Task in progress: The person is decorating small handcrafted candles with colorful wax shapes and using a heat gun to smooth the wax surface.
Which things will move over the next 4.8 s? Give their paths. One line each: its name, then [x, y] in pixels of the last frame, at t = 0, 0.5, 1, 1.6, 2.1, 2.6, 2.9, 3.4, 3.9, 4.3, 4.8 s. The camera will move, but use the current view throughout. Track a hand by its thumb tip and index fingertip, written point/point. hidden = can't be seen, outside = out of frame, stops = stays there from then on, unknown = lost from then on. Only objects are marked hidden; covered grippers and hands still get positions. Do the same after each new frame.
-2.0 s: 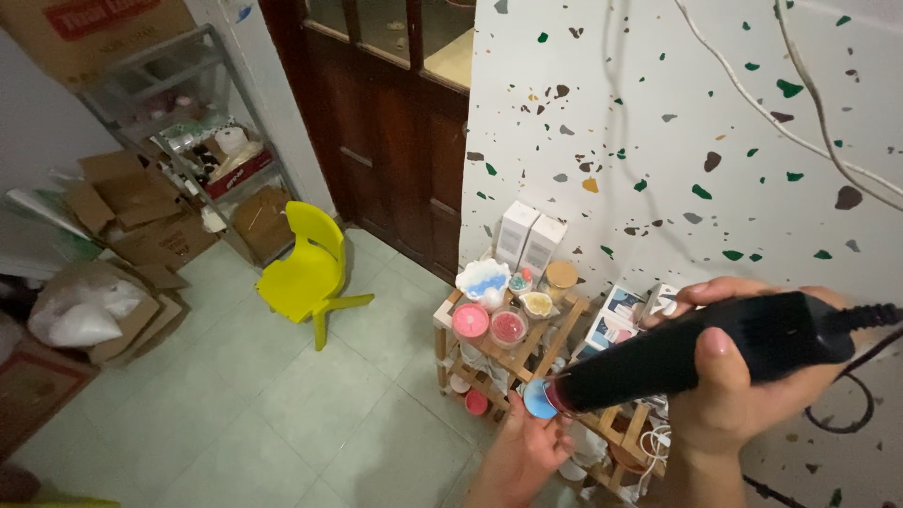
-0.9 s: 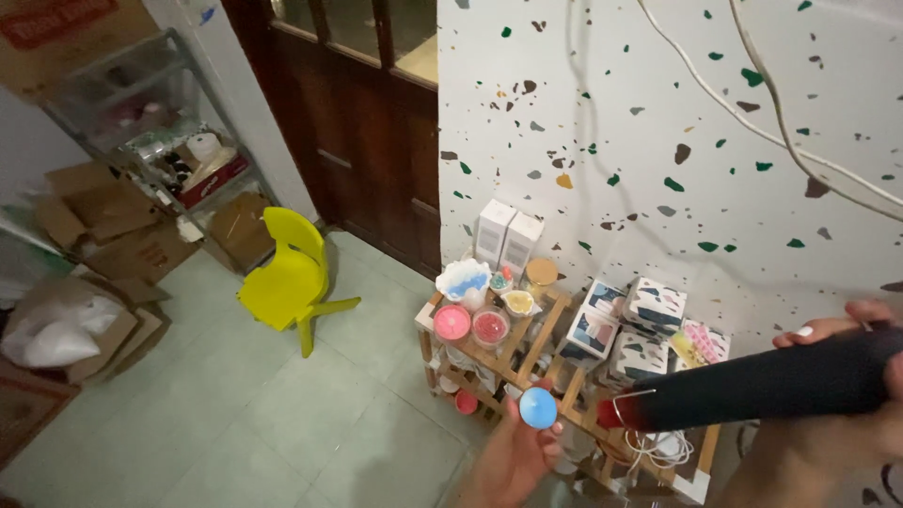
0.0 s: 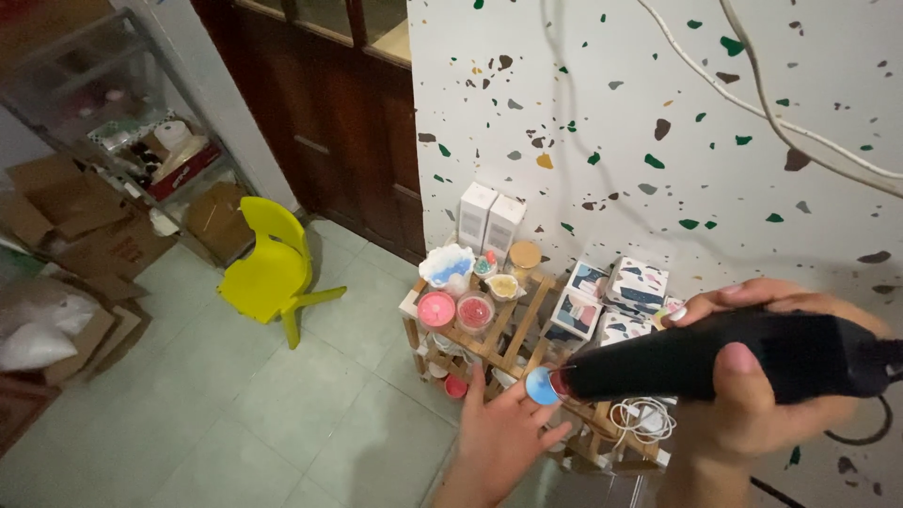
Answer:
black heat gun: [722, 361] [711, 359] [703, 353] [700, 363] hidden hidden hidden hidden hidden hidden hidden
small round blue candle: [542, 385] [543, 387] [539, 392] [458, 421] outside hidden hidden hidden hidden hidden hidden
left hand: [467, 368]/[555, 369] [476, 364]/[565, 371] [471, 367]/[560, 373] [392, 421]/[473, 399] outside unknown
right hand: [740, 338]/[797, 307] [716, 340]/[789, 298] [715, 335]/[786, 294] [690, 385]/[718, 405] unknown

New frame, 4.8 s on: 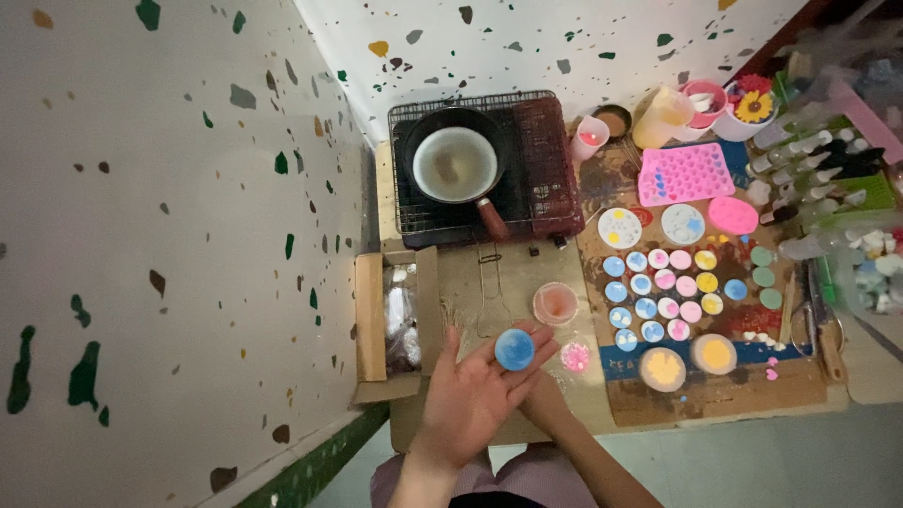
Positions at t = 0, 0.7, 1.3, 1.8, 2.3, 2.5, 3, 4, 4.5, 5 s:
small round blue candle: [514, 349] [519, 345] [520, 337] [576, 379] [556, 374] [504, 346] [483, 345] [485, 349] [490, 352] [516, 363]
left hand: [448, 325]/[530, 324] [460, 322]/[534, 322] [463, 315]/[536, 313] [519, 345]/[593, 355] [498, 346]/[573, 351] [447, 326]/[519, 326] [425, 325]/[498, 324] [429, 328]/[501, 327] [436, 331]/[505, 331] [460, 339]/[534, 342]
right hand: [517, 389]/[510, 382] [527, 394]/[526, 392] [540, 390]/[538, 383] [604, 424]/[655, 415] [604, 430]/[658, 417] [553, 388]/[568, 373] [517, 388]/[516, 372] [505, 377]/[511, 357] [531, 377]/[528, 371] [566, 431]/[561, 410]

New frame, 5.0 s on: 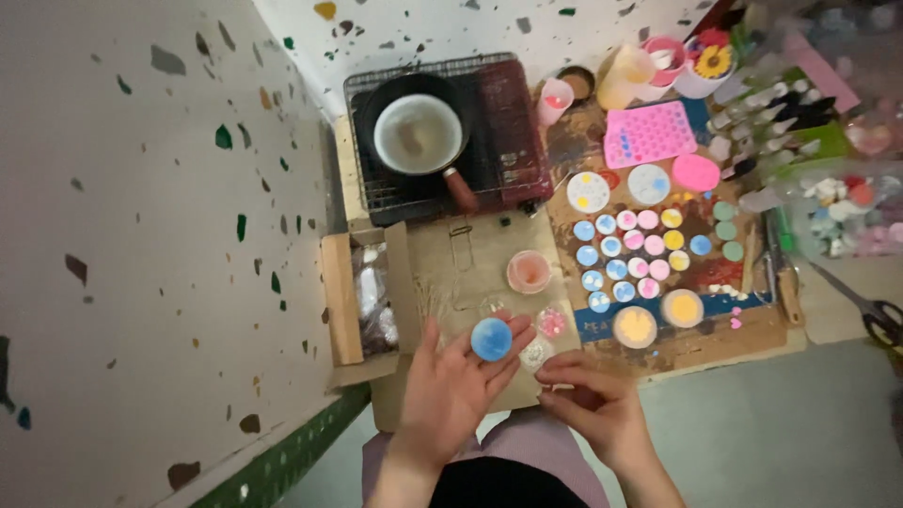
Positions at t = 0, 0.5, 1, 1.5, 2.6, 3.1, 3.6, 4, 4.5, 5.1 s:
small round blue candle: [491, 339] [534, 345] [539, 351] [550, 358] [555, 365] [554, 365] [512, 333] [516, 343] stops
small white wax shell: [545, 389] [553, 379] [557, 388] [567, 368] [563, 370] [564, 372] [520, 338] [526, 348] stops
left hand: [430, 317]/[509, 316] [478, 326]/[548, 316] [481, 324]/[557, 326] [494, 330]/[569, 335] [500, 335]/[572, 348] [500, 334]/[573, 345] [466, 311]/[528, 313] [464, 317]/[534, 321] [475, 317]/[542, 324] [472, 320]/[540, 327]
right hand: [545, 403]/[540, 382] [554, 395]/[563, 376] [557, 405]/[562, 378] [564, 383]/[571, 359] [567, 377]/[572, 349] [619, 361]/[607, 347] [570, 371]/[565, 363] [528, 356]/[534, 355] [530, 366]/[540, 358] [533, 359]/[533, 350]

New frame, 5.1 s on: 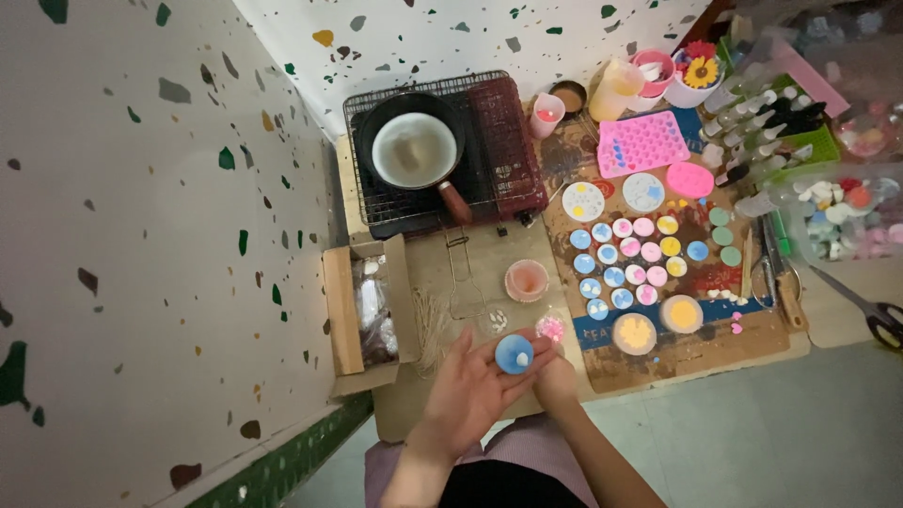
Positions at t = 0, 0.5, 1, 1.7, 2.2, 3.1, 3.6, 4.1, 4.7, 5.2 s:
small round blue candle: [514, 354] [518, 350] [537, 359] [544, 369] [545, 368] [536, 363] [498, 347] [498, 349] [525, 363] [541, 374]
small white wax shell: [522, 358] [526, 354] [547, 365] [551, 370] [553, 374] [545, 369] [505, 350] [507, 354] [534, 369] [548, 380]
left hand: [465, 328]/[532, 333] [471, 326]/[535, 332] [492, 334]/[553, 344] [498, 341]/[563, 354] [497, 341]/[561, 353] [491, 336]/[552, 346] [451, 323]/[514, 325] [450, 329]/[513, 330] [479, 330]/[543, 344] [498, 338]/[553, 358]
right hand: [538, 370]/[538, 360] [542, 366]/[544, 359] [550, 383]/[551, 366] [552, 401]/[541, 378] [558, 414]/[543, 383] [610, 380]/[610, 363] [533, 365]/[540, 359] [532, 363]/[535, 358] [580, 364]/[605, 324] [567, 376]/[590, 325]

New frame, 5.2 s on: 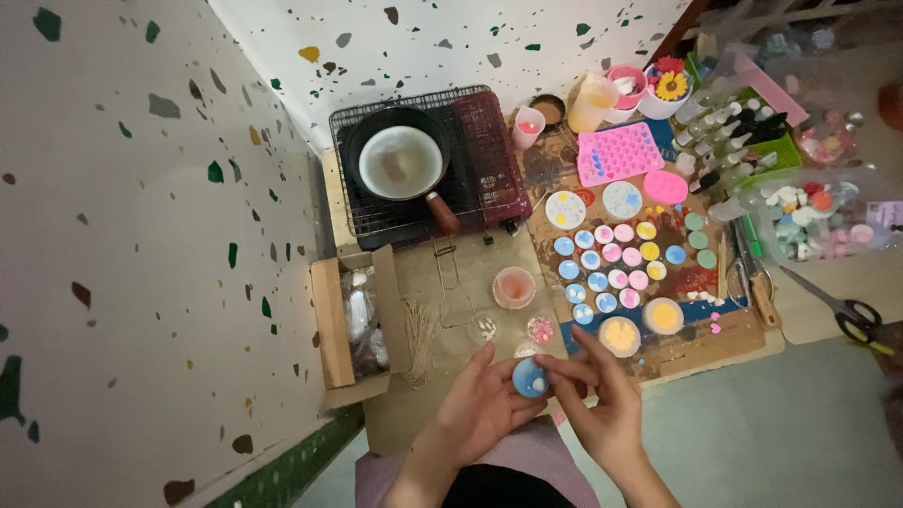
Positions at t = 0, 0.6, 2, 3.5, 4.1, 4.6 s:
small round blue candle: [531, 378] [532, 381] [512, 368] [501, 364] [526, 375] [534, 375]
small white wax shell: [538, 384] [540, 387] [519, 374] [508, 368] [533, 380] hidden
left hand: [487, 346]/[541, 362] [489, 348]/[543, 368] [472, 340]/[527, 352] [459, 338]/[517, 347] [486, 343]/[543, 361] [501, 345]/[554, 369]
right hand: [555, 379]/[574, 328] [548, 370]/[568, 317] [587, 341]/[587, 323] [550, 344]/[555, 327] [572, 349]/[594, 310] [546, 390]/[557, 346]

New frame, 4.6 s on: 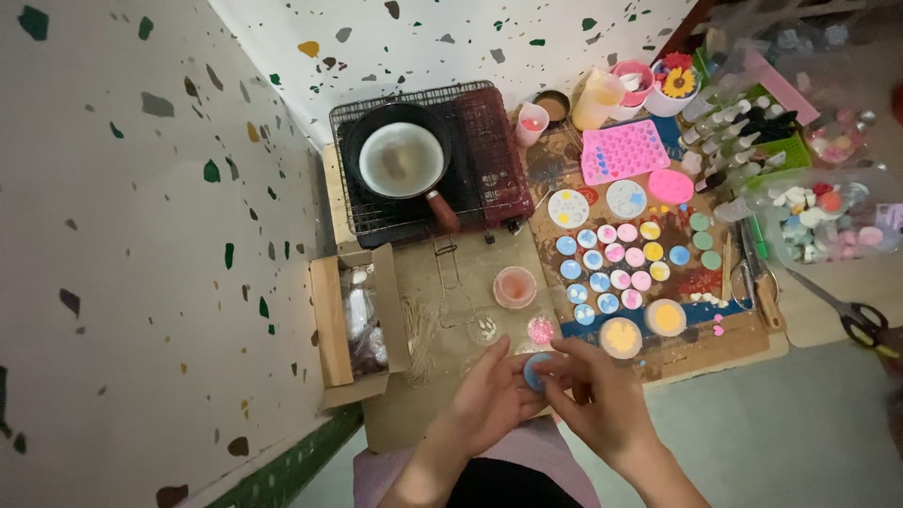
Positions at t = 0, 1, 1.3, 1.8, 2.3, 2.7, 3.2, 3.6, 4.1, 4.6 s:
small round blue candle: [536, 371] [535, 374] [540, 371] [542, 372] [542, 371] [540, 358] [536, 343] [540, 347] [485, 331] [462, 331]
small white wax shell: hidden hidden hidden hidden hidden [547, 363] [544, 346] [548, 350] [492, 334] [469, 334]
left hand: [503, 340]/[556, 365] [503, 340]/[556, 365] [503, 338]/[558, 364] [505, 339]/[558, 363] [505, 338]/[560, 362] [492, 329]/[555, 341] [471, 327]/[546, 321] [473, 332]/[549, 322] [454, 327]/[491, 311] [425, 323]/[467, 309]
right hand: [548, 386]/[560, 342] [550, 381]/[569, 339] [557, 396]/[559, 358] [557, 399]/[552, 360] [562, 396]/[549, 363] [593, 381]/[616, 363] [537, 390]/[541, 375] [532, 383]/[537, 376] [590, 350]/[597, 353] [535, 327]/[535, 324]

